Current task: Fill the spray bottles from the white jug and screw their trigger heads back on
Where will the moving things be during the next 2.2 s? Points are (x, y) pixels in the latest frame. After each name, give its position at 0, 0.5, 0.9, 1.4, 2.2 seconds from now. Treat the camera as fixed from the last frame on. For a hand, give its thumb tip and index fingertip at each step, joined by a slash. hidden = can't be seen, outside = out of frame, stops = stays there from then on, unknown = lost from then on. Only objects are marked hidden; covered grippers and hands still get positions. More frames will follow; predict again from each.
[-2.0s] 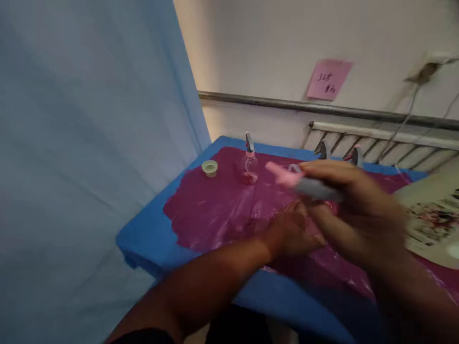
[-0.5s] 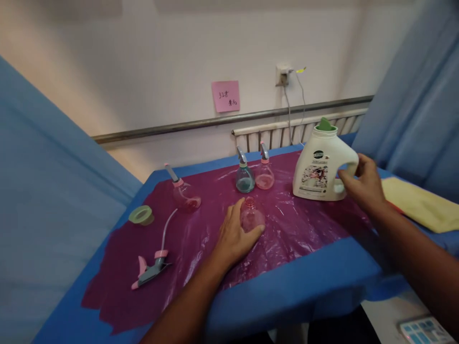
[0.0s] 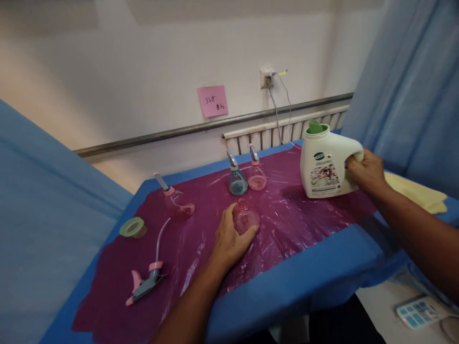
clear pink spray bottle: (246, 218) (242, 216) (239, 215) (232, 211) (219, 211)
white jug with green spout: (328, 163) (313, 167) (298, 180) (296, 182) (293, 185)
left hand: (253, 225)/(236, 204) (250, 226)/(230, 201) (246, 224)/(228, 200) (237, 221)/(218, 201) (224, 222)/(212, 196)
right hand: (345, 158)/(345, 159) (325, 156)/(321, 155) (309, 162)/(309, 163) unknown

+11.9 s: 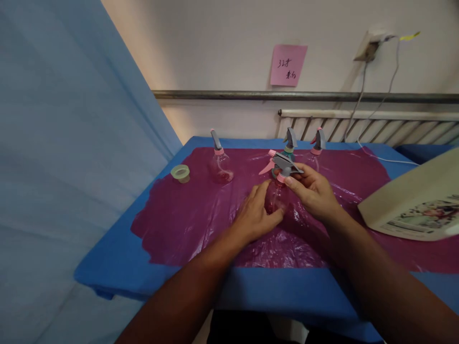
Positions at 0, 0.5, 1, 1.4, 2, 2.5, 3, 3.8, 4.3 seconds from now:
left hand: (283, 210)/(275, 184) (283, 209)/(276, 181) (284, 210)/(276, 180) (283, 211)/(276, 178) (284, 211)/(275, 181) (283, 212)/(277, 174) stops
right hand: (282, 178)/(282, 167) (280, 181)/(279, 170) (281, 183)/(278, 170) (281, 183)/(277, 172) (277, 184)/(279, 175) (270, 185)/(284, 167) (282, 186)/(288, 160) (276, 187)/(288, 160) (277, 187)/(287, 160)

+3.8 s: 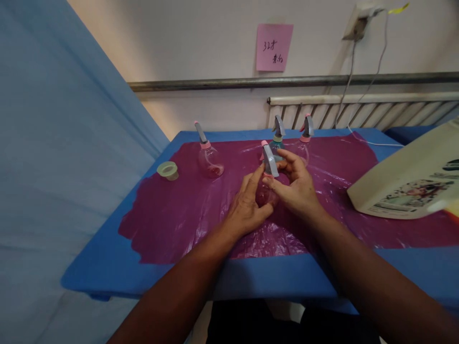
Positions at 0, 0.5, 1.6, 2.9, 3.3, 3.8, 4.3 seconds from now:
pink and grey trigger head: (269, 161) (270, 160) (244, 126) (239, 130) stops
clear pink spray bottle: (267, 192) (267, 192) (244, 160) (240, 160) stops
clear teal spray bottle: (277, 150) (277, 150) (277, 150) (268, 175) (271, 197) stops
green and grey trigger head: (278, 128) (278, 128) (278, 128) (279, 141) (280, 167) (282, 169) (277, 169)
left hand: (275, 201)/(265, 164) (275, 202)/(265, 164) (257, 190)/(261, 191) (272, 194)/(256, 166) (285, 210)/(276, 181) stops
right hand: (264, 179)/(275, 151) (265, 179)/(274, 150) (240, 140)/(243, 133) (270, 157)/(273, 149) (270, 183)/(274, 173) (273, 184)/(286, 161) (277, 188)/(283, 156)

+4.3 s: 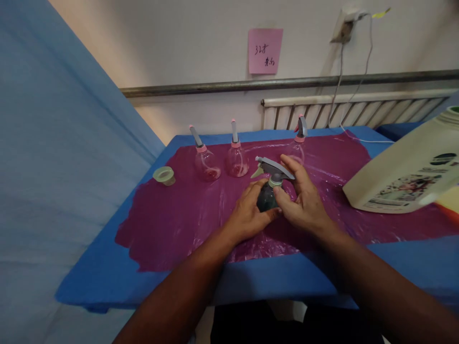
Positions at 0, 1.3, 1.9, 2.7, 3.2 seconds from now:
left hand: (283, 210)/(271, 182) (260, 185)/(272, 179) (256, 178)/(273, 181) (283, 210)/(274, 180) (281, 206)/(275, 180)

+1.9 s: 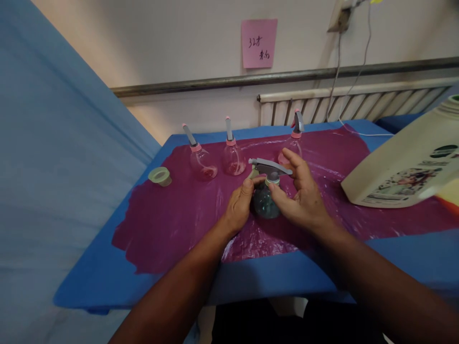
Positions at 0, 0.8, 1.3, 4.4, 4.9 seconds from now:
white jug with green spout: (405, 162) (405, 162) (405, 162) hidden (397, 158)
green and grey trigger head: (270, 169) (271, 172) (272, 172) (166, 228) (166, 228)
left hand: (251, 177)/(270, 179) (280, 208)/(271, 178) (278, 204)/(272, 178) unknown
right hand: (271, 185)/(282, 150) (268, 183)/(276, 160) (272, 186)/(279, 157) unknown

